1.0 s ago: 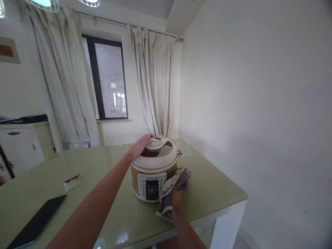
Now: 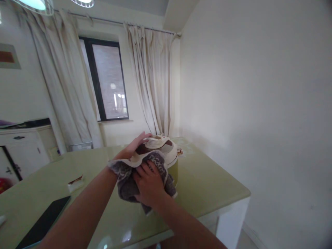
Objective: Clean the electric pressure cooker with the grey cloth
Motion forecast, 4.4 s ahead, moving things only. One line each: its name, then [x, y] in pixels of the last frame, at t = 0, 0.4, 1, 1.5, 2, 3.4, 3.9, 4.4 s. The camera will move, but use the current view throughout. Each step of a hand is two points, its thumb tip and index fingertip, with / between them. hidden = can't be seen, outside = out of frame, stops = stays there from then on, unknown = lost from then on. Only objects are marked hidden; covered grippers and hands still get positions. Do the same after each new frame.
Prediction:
grey patterned cloth: [141, 178] [151, 164] [154, 167] [136, 167] [117, 152] [149, 164] [126, 154] [138, 178]
left hand: [146, 132]/[153, 135] [140, 153]/[138, 140] [147, 179]/[144, 152] [119, 168]/[133, 157] [121, 144]/[131, 145] [154, 155]/[157, 146] [133, 144]/[134, 142] [133, 164]/[130, 160]
right hand: [134, 194]/[131, 173] [137, 160]/[139, 146] [146, 150]/[142, 149] [147, 147]/[145, 141] [150, 134]/[153, 139] [148, 138]/[147, 140] stops

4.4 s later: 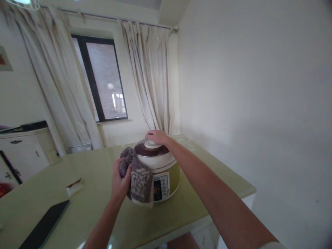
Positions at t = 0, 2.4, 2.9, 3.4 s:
grey patterned cloth: [137, 178] [127, 156] [146, 172] [169, 191]
left hand: [131, 164]/[128, 160] [131, 147]/[131, 148] unknown

